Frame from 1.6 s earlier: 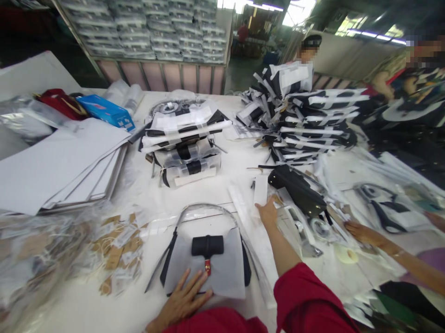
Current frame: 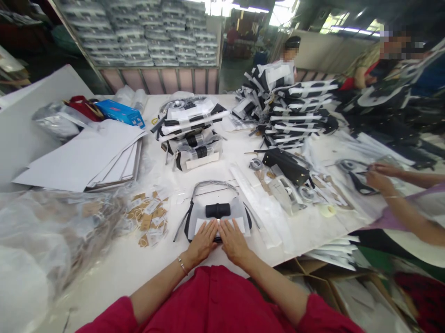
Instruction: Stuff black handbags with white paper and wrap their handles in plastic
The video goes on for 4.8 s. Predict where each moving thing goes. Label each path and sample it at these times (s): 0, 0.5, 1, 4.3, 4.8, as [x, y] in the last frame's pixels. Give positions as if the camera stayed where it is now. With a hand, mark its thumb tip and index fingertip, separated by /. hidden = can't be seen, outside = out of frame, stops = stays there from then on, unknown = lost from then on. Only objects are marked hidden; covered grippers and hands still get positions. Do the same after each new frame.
long white-wrapped strap: hidden hidden hidden [236, 247] [229, 237]
left hand: [216, 237]/[220, 223] [213, 236]/[222, 228] [208, 232]/[220, 219] [220, 233]/[226, 223] [220, 233]/[226, 224]
right hand: [221, 242]/[217, 224] [223, 241]/[220, 222] [226, 237]/[220, 219] [231, 245]/[235, 250] [226, 236]/[225, 241]

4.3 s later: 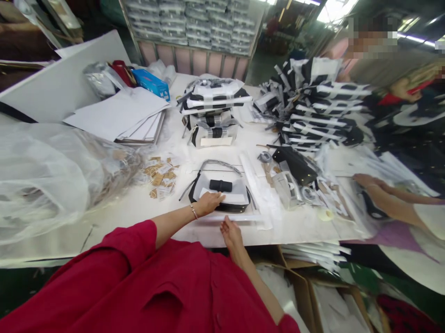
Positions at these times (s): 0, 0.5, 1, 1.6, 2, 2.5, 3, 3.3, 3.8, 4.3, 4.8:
black handbag with translucent cover: [220, 192] [220, 191] [220, 191] [219, 190] [219, 190] [215, 185] [210, 186] [208, 181] [209, 179] [213, 176] [210, 172]
white rectangular paper card: [222, 198] [222, 196] [222, 199] [221, 197] [221, 196] [217, 190] [211, 189] [209, 184] [208, 182] [211, 179] [205, 172]
long white-wrapped strap: [229, 217] [225, 209] [224, 210] [222, 209] [222, 208] [219, 200] [207, 200] [204, 191] [202, 188] [205, 186] [205, 179]
clear plastic strip: hidden hidden hidden hidden hidden hidden hidden hidden [255, 204] [256, 207] [244, 199]
left hand: [218, 204]/[225, 198] [218, 204]/[224, 198] [218, 206]/[224, 199] [217, 205]/[224, 199] [216, 205]/[224, 198] [212, 197]/[223, 191] [212, 200]/[218, 193] [208, 191]/[216, 187] [201, 188]/[213, 183] [204, 186]/[215, 178] [202, 182]/[211, 171]
right hand: [226, 214]/[228, 221] [223, 207]/[221, 212] [227, 208]/[228, 212] [225, 210]/[226, 213] [226, 207]/[227, 206] [226, 193]/[223, 196] [222, 194]/[218, 198] [215, 188]/[212, 193] [264, 209]/[264, 213] [263, 213]/[262, 216] [243, 212]/[243, 217]

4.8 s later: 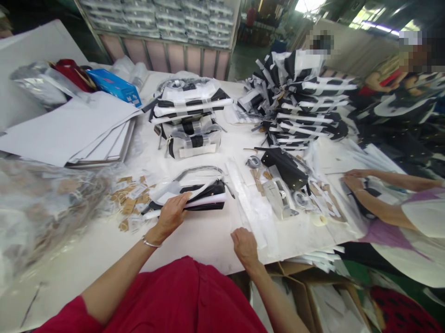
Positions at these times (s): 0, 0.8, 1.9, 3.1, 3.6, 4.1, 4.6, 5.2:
black handbag with translucent cover: [189, 196] [192, 200] [202, 204] stops
white rectangular paper card: [184, 195] [191, 200] [204, 211] [204, 210] [204, 210] [203, 210] [204, 210] [202, 213]
long white-wrapped strap: [184, 204] [187, 212] [203, 224] [202, 222] hidden hidden hidden hidden
clear plastic strip: [234, 217] [215, 221] hidden [212, 206] [213, 215] [211, 210] [211, 211] [210, 206]
left hand: [182, 209]/[191, 194] [186, 211]/[196, 200] [201, 221]/[208, 213] [203, 225]/[211, 214] [202, 224]/[213, 215] [203, 215]/[211, 215] [210, 217]/[213, 215] [205, 221]/[211, 216]
right hand: [233, 234]/[233, 239] [205, 220]/[207, 211] unknown

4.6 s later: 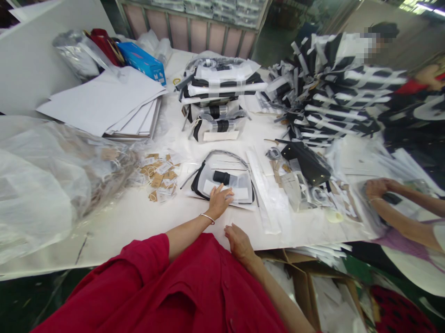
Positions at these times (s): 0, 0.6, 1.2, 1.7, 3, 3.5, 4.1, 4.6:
right hand: [229, 233]/[223, 233] [234, 191]/[233, 193] [238, 204]/[234, 201] [235, 207]/[233, 203] [236, 190]/[236, 194] [235, 189]/[237, 192] [234, 184]/[233, 186] [234, 185]/[233, 186]

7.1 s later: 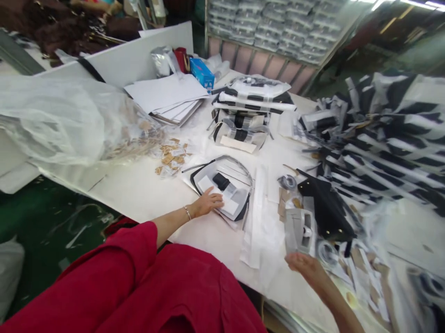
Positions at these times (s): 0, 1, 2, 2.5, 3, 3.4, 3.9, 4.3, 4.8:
long white-wrapped strap: [211, 203] [212, 206] hidden hidden hidden hidden [207, 194] [206, 196] [208, 193]
left hand: [214, 205]/[223, 208] [215, 207]/[223, 208] [208, 202]/[215, 196] [196, 189]/[205, 191] [193, 189]/[204, 191] [194, 187]/[205, 190] [194, 188]/[203, 184] [193, 184]/[202, 182] [192, 179]/[201, 176]
right hand: [279, 250]/[280, 255] [227, 183]/[233, 173] [212, 208]/[219, 196] [204, 200]/[208, 188] [200, 199]/[203, 187] [210, 197]/[205, 199] [210, 189]/[208, 189] [206, 190]/[202, 193] [254, 236]/[254, 241]

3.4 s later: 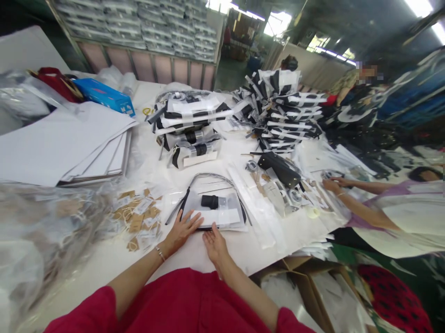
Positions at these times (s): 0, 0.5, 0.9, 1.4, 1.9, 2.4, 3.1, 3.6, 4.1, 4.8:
black handbag with translucent cover: [211, 210] [208, 208] [209, 210] [208, 209] [209, 208] [209, 200] [226, 217] [228, 214] [230, 217] [233, 217]
white rectangular paper card: [213, 217] [209, 213] [212, 215] [210, 213] [211, 210] [207, 198] [227, 223] [228, 222] [233, 222] [237, 223]
long white-wrapped strap: hidden [208, 223] [209, 226] [209, 222] [210, 221] [210, 207] [226, 231] hidden hidden hidden
clear plastic strip: [223, 210] [220, 207] [222, 212] [218, 212] [217, 210] [212, 202] hidden hidden hidden [242, 215]
clear plastic strip: hidden hidden hidden [255, 218] [252, 211] [240, 220] [225, 206] [219, 201] [217, 206] [222, 213]
left hand: [190, 227]/[203, 221] [191, 228]/[198, 217] [189, 224]/[197, 216] [184, 222]/[193, 212] [186, 222]/[193, 211] [183, 218]/[188, 205] [213, 226]/[219, 222] [215, 229]/[221, 223] stops
right hand: [214, 224]/[209, 229] [209, 217]/[206, 218] [209, 221]/[205, 227] [262, 223]/[263, 227] [260, 218]/[259, 220] [243, 227]/[242, 231] [227, 198]/[227, 201] [219, 190]/[224, 188] [226, 202]/[229, 207] [223, 237]/[218, 228]

